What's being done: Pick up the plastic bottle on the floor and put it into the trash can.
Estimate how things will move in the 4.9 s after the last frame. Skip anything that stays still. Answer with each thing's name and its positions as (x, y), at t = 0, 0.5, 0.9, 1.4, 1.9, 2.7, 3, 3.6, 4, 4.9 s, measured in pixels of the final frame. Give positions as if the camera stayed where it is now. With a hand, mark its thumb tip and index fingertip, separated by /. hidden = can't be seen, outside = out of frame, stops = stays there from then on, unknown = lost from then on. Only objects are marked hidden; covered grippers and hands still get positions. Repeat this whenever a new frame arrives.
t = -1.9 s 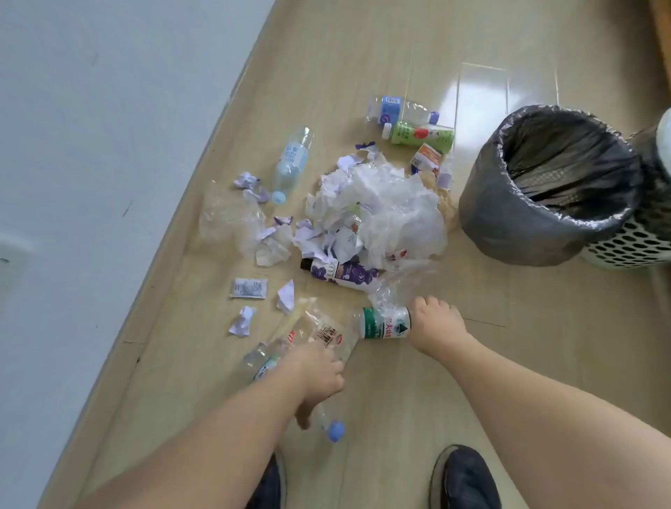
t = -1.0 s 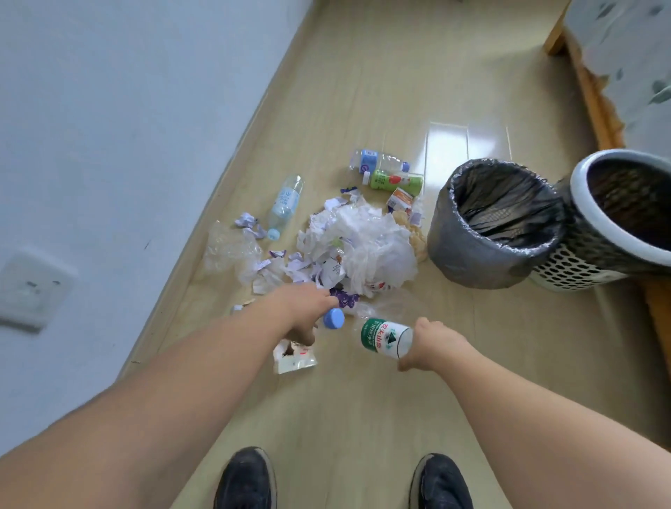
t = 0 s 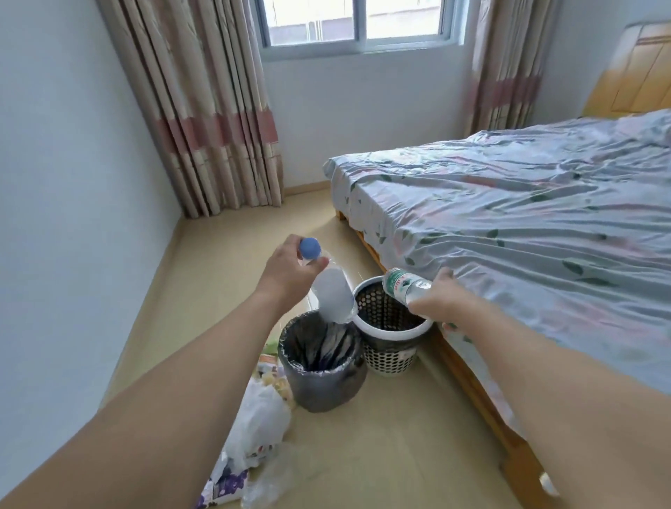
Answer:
clear bottle with blue cap: (331, 289) (370, 292) (375, 315) (373, 322) (373, 321) (374, 313) stops
water bottle with green label and cap: (408, 288) (402, 302) (398, 313) (393, 319) (393, 319) (395, 314) stops
clear bottle with pale blue label: (163, 415) (163, 415) (163, 415) (163, 415) (163, 415) (163, 415) (163, 415) (163, 415) (163, 408) (196, 365)
green juice bottle with white cap: (272, 347) (272, 347) (272, 347) (272, 347) (272, 347) (272, 347) (272, 347) (272, 347) (272, 347) (248, 351)
left hand: (327, 256)/(314, 250) (373, 276)/(368, 273) (376, 295)/(375, 296) (375, 301)/(375, 301) (376, 303)/(376, 299) (296, 288)/(291, 265) (137, 344)/(129, 314) (82, 428)/(74, 430) (161, 434)/(147, 438) (193, 386)/(175, 382)
right hand: (409, 302)/(448, 267) (406, 295)/(407, 283) (398, 302)/(399, 295) (396, 306)/(393, 302) (395, 307)/(396, 295) (345, 297)/(345, 268) (239, 342)/(233, 303) (192, 364)/(193, 349) (251, 361)/(250, 347) (269, 349)/(267, 343)

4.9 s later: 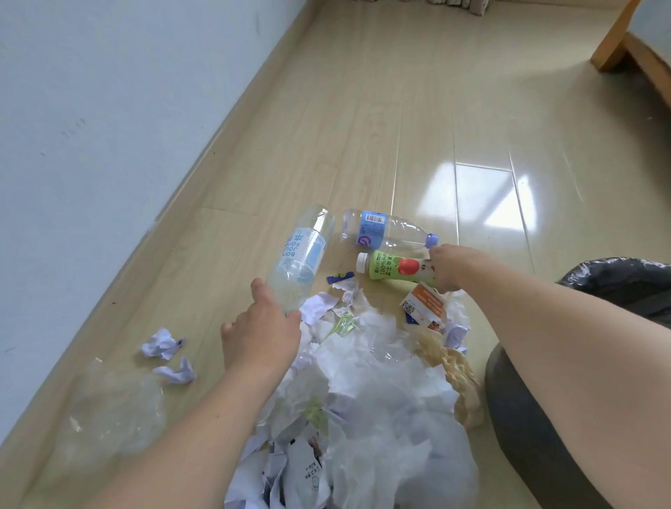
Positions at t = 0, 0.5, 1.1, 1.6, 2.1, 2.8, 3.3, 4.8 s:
clear bottle with pale blue label: (301, 257) (315, 172) hidden hidden outside outside outside outside
green juice bottle with white cap: (398, 267) (496, 246) hidden hidden outside outside outside outside
left hand: (288, 305)/(256, 280) (281, 278)/(229, 230) unknown
right hand: (444, 285)/(438, 266) (573, 272)/(569, 214) unknown

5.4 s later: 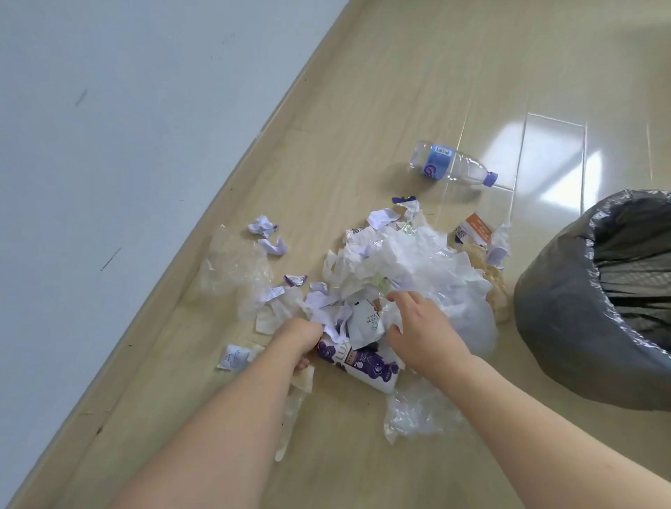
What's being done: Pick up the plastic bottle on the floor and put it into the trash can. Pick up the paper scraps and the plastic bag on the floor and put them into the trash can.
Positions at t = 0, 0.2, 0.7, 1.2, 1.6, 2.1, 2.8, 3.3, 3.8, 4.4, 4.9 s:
purple and white Lux bottle: (358, 362) (357, 367) (339, 335) (406, 158) (380, 168) (381, 164) hidden outside outside hidden hidden
clear bottle with blue and purple label: (450, 165) (450, 165) (450, 165) (450, 165) (450, 165) (421, 142) outside outside outside outside hidden
left hand: (317, 330)/(309, 340) (320, 331)/(317, 338) (325, 279)/(293, 278) (409, 126)/(396, 114) (379, 144)/(369, 139) (380, 143)/(366, 140) unknown
right hand: (396, 321)/(386, 292) (398, 318)/(390, 287) (481, 340)/(473, 285) (501, 163)/(506, 139) (460, 181)/(472, 146) (426, 164)/(444, 149) unknown

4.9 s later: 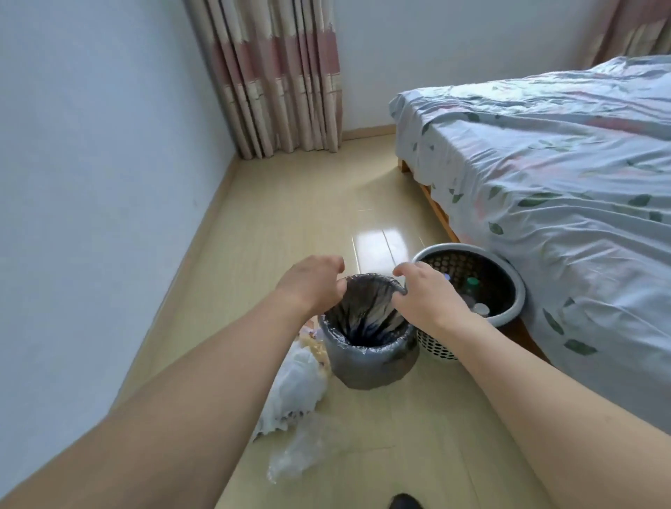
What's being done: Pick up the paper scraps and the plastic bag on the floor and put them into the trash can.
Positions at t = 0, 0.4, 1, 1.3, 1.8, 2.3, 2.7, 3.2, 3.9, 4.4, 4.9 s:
cream snack wrapper: hidden outside outside (190, 490) (155, 441) (305, 277) (353, 305) (360, 336) hidden hidden hidden
clear plastic bag: (304, 446) (304, 446) (304, 446) (286, 476) (290, 412) (369, 285) (376, 337) (380, 350) (373, 325) stops
left hand: (342, 277)/(340, 267) (142, 359)/(149, 346) (173, 487)/(165, 485) (181, 482)/(182, 481) (166, 397)/(174, 386) (304, 251)/(306, 255) (356, 284)/(358, 287) (356, 336)/(352, 336) (261, 321)/(264, 319) (131, 474)/(137, 471) outside
right hand: (398, 287)/(393, 269) (219, 364)/(219, 338) (271, 462)/(264, 433) (269, 453)/(268, 453) (272, 364)/(270, 369) (385, 262)/(384, 260) (378, 312)/(379, 310) (375, 325)/(377, 327) (302, 329)/(301, 315) (191, 453)/(191, 442) (191, 485)/(196, 474)

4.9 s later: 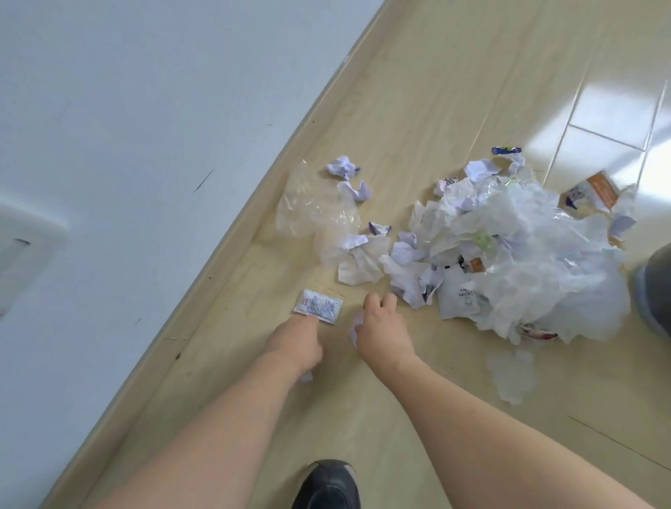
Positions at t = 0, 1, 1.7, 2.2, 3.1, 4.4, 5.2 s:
crumpled paper scrap: (306, 374) outside hidden hidden hidden hidden hidden
folded white paper scrap: (356, 330) outside hidden hidden hidden hidden hidden
thin white tissue piece: (511, 375) (511, 375) (511, 375) (513, 361) (474, 317) hidden hidden
small printed white sachet: (318, 305) (318, 305) (318, 305) (318, 305) (371, 333) hidden hidden
left hand: (309, 341)/(312, 339) outside (606, 239)/(630, 246) (420, 319)/(426, 326) (361, 334)/(350, 317) outside (551, 280)/(541, 282)
right hand: (363, 322)/(368, 311) outside outside (512, 374)/(533, 374) (483, 334)/(474, 341) outside (618, 307)/(630, 275)

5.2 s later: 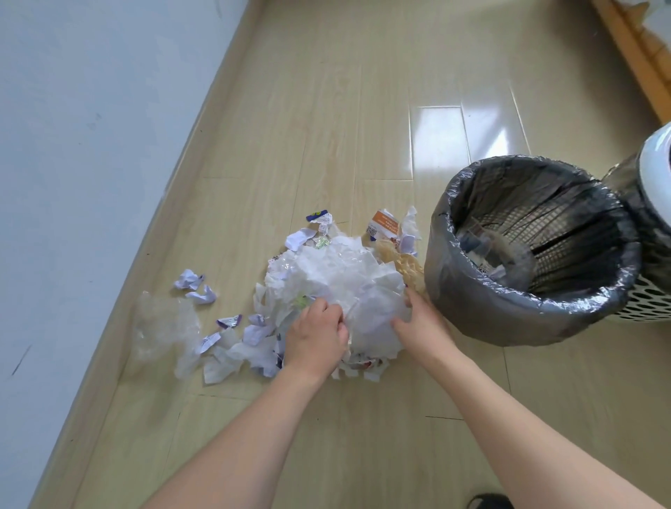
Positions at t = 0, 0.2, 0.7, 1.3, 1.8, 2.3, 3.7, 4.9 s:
crumpled white tissue: (341, 315) (332, 321) (324, 272) (494, 177) (486, 252) (486, 252) hidden hidden
translucent white plastic piece: (377, 323) (376, 326) (404, 277) (618, 200) (606, 235) (593, 238) stops
white tissue scrap: hidden hidden hidden hidden hidden (338, 269) (346, 259) (507, 246)
left hand: (340, 319)/(338, 322) (325, 315)/(323, 325) (294, 277)/(290, 267) (497, 153)/(490, 148) (476, 189)/(483, 180) (323, 287)/(327, 282) (337, 256)/(346, 258) (367, 403)/(375, 390)
right hand: (397, 317)/(404, 287) (396, 316)/(393, 319) (412, 243)/(407, 236) (599, 192)/(602, 154) (590, 214)/(580, 187) (402, 274)/(391, 258) (468, 171)/(461, 179) (418, 367)/(415, 358)

